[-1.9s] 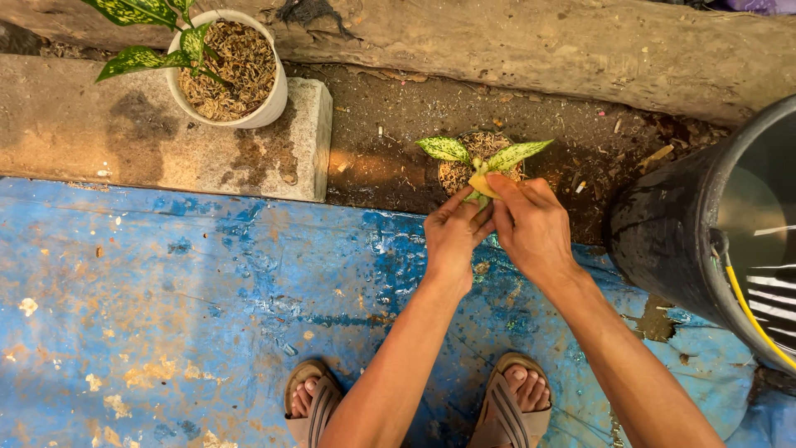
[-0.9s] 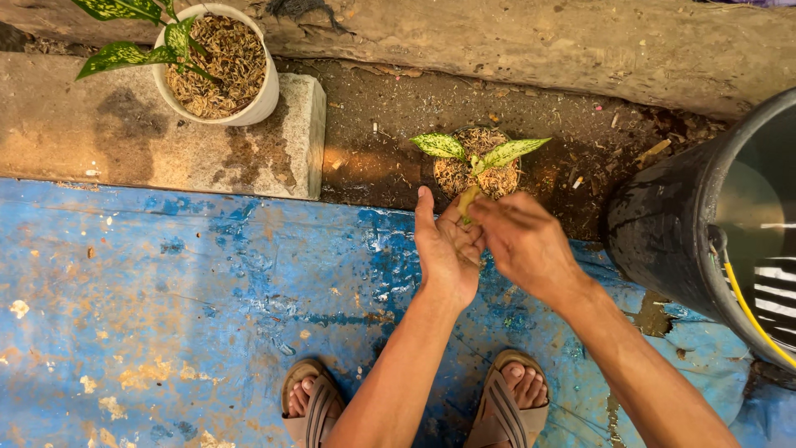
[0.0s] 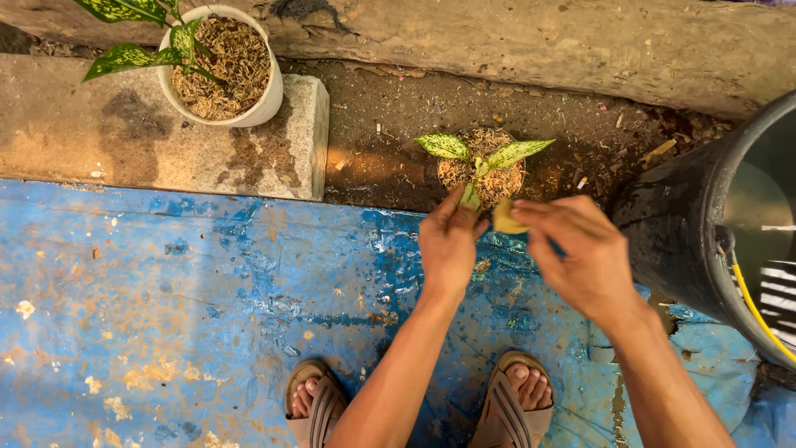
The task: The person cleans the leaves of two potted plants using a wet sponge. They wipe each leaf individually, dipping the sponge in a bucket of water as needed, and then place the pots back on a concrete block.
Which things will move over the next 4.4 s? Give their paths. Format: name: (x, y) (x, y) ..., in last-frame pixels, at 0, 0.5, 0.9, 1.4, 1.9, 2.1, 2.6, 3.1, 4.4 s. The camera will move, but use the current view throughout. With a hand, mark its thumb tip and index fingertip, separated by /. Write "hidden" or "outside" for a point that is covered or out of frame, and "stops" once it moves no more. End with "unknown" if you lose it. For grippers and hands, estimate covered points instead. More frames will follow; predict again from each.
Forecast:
yellow sponge: (507, 218) (562, 219) (529, 156) (595, 175) (531, 183) (523, 214) (509, 247) (537, 185) (445, 199)
small speckled plant in a dark pot: (481, 165) (481, 165) (481, 165) (481, 165) (478, 171) (478, 172) (464, 164) stops
left hand: (466, 198)/(463, 182) (470, 203)/(466, 194) (442, 221)/(430, 201) (452, 216)/(426, 198) (441, 211)/(434, 184) (417, 173)/(430, 154) (410, 161)/(419, 167) (480, 190)/(472, 182) (422, 188)/(450, 185)
right hand: (528, 232)/(515, 213) (579, 214)/(574, 202) (519, 163)/(523, 138) (565, 169)/(558, 162) (525, 193)/(520, 168) (518, 221)/(514, 197) (512, 256)/(495, 225) (530, 193)/(529, 164) (466, 207)/(445, 196)

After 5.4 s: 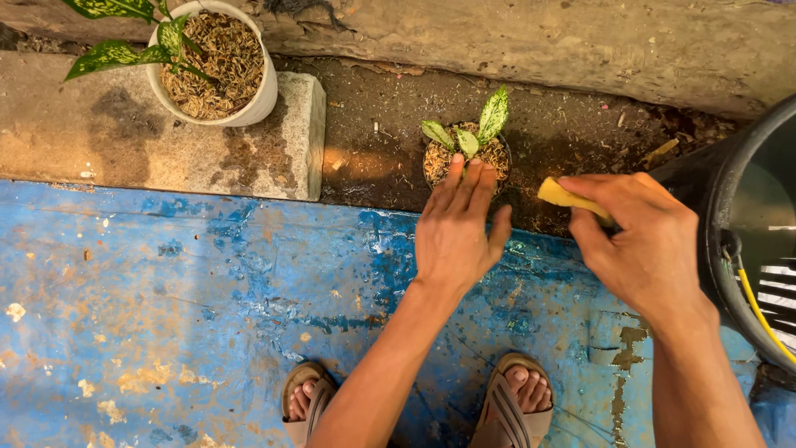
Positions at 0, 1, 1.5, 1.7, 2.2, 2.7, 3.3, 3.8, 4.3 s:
yellow sponge: (570, 198) (468, 182) (461, 186) (464, 191) (569, 176) (529, 145) (575, 131) (628, 114) hidden
left hand: (493, 202)/(480, 164) (444, 171)/(462, 171) (426, 162)/(473, 183) (417, 163)/(469, 184) (462, 191)/(459, 167) (467, 180)/(467, 172) (464, 176)/(465, 161) (462, 142)/(459, 132) (399, 146)/(389, 128)
right hand: (580, 210)/(567, 178) (479, 195)/(470, 161) (473, 208)/(459, 180) (478, 211)/(466, 180) (577, 177)/(578, 150) (511, 161)/(508, 131) (456, 110)/(486, 124) (595, 117)/(609, 107) unknown

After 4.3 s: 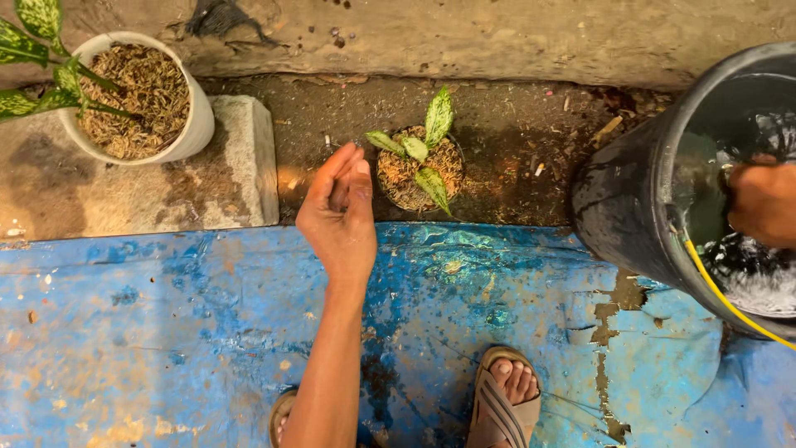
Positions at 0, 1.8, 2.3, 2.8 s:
small speckled plant in a dark pot: (420, 168) (420, 168) (433, 175) (431, 200)
left hand: (364, 163)/(353, 144) (379, 189)/(366, 169) (413, 205)/(394, 189) (405, 224)/(393, 202)

